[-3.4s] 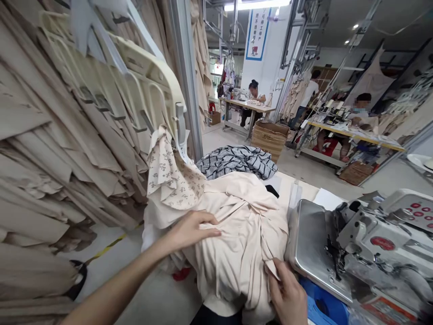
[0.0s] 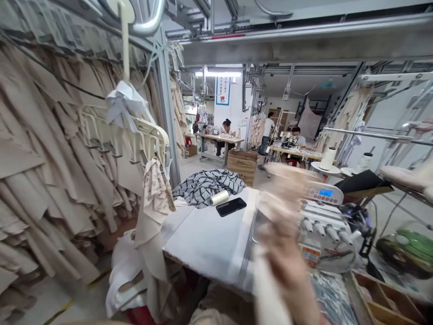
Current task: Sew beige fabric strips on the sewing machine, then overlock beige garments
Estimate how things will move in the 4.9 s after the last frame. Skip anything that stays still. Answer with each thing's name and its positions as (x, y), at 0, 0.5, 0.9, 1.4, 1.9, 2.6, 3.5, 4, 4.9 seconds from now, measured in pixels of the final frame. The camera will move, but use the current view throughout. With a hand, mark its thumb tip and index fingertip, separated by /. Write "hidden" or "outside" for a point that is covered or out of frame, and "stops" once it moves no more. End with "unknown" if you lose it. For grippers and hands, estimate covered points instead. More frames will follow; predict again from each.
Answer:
beige garment: hidden (221, 245) (219, 252) (221, 235) (223, 238) (228, 245) (256, 261) (267, 264) (275, 253)

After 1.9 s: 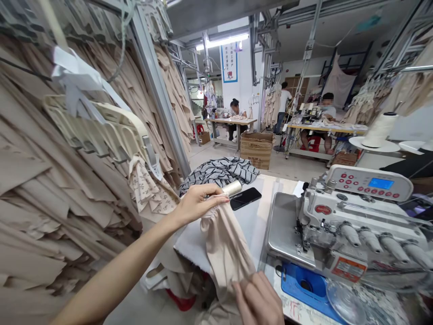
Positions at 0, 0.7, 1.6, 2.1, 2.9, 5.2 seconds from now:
beige garment: (227, 260) (235, 269) (276, 282) (291, 289) (303, 277) hidden
left hand: (228, 198)/(224, 202) (241, 208)/(236, 212) (299, 243)/(293, 245) (308, 270)/(315, 259) (305, 255)/(311, 249) unknown
right hand: (244, 286)/(243, 307) (258, 283)/(257, 303) (290, 274)/(284, 285) (295, 294)/(286, 295) unknown

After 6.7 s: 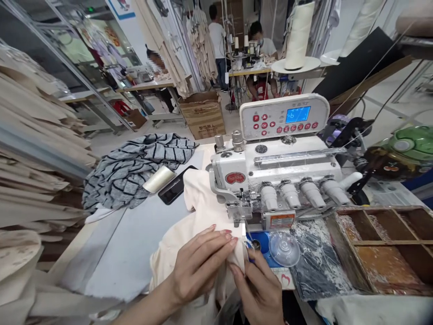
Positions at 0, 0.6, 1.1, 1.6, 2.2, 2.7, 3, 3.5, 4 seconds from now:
beige garment: (196, 235) (209, 249) (177, 265) (185, 258) (188, 247) (181, 249) (179, 255) (175, 268) outside
left hand: (223, 258)/(235, 245) (205, 255)/(200, 223) (183, 229)/(194, 217) (224, 239)/(234, 236) (199, 254)/(199, 239) unknown
right hand: (238, 267)/(229, 267) (241, 259)/(247, 284) (229, 270)/(233, 288) (232, 283)/(233, 301) (234, 279)/(241, 305) (232, 271)/(235, 299) (231, 318)/outside (243, 324)/outside outside

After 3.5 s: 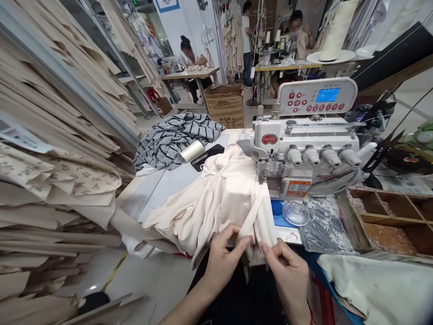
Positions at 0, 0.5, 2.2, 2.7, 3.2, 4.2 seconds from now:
beige garment: (216, 203) (222, 231) (233, 169) (223, 157) (209, 181) (180, 160)
left hand: (250, 238)/(247, 243) outside (238, 153)/(241, 144) (263, 174)/(264, 177) (246, 177)/(255, 172) unknown
right hand: (266, 244)/(276, 269) outside/(254, 322) unknown

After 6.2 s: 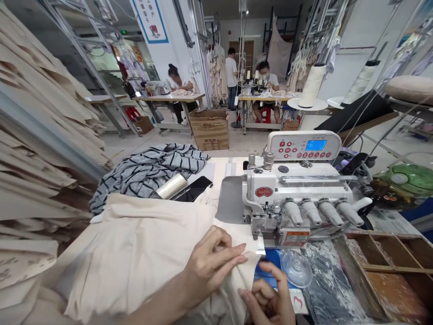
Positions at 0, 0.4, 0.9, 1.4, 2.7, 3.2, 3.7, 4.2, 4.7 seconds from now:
beige garment: (159, 257) (163, 265) (171, 258) (179, 254) (155, 275) stops
small white label: hidden hidden hidden hidden hidden (237, 293) outside (237, 309) (240, 318)
left hand: (242, 256)/(248, 246) (246, 243)/(246, 247) (238, 234)/(238, 233) (247, 230)/(250, 236) outside (218, 298)/(222, 305) (235, 306)/(241, 311) (233, 317)/(245, 309) (238, 313)/outside

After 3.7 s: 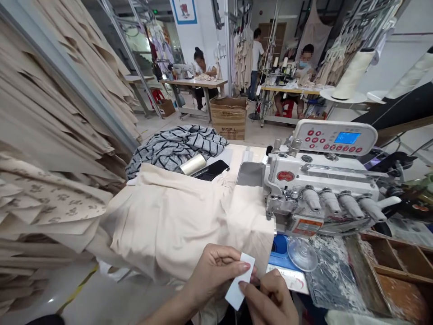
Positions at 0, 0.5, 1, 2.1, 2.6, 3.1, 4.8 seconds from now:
beige garment: (189, 221) (189, 221) (189, 221) (200, 218) (198, 222) (193, 231) (212, 220)
small white label: (240, 281) (250, 270) (252, 277) (269, 223) hidden hidden hidden
left hand: (251, 265)/(252, 273) (249, 272)/(256, 273) (253, 271)/(250, 288) (263, 217)/(261, 210) (255, 205)/(256, 197) (209, 251)/(211, 245) (235, 180)/(232, 189)
right hand: (248, 286)/(241, 283) (254, 272)/(249, 279) (256, 278)/(259, 278) (264, 245)/(273, 230) (280, 245)/(286, 236) (250, 271)/(251, 265) unknown

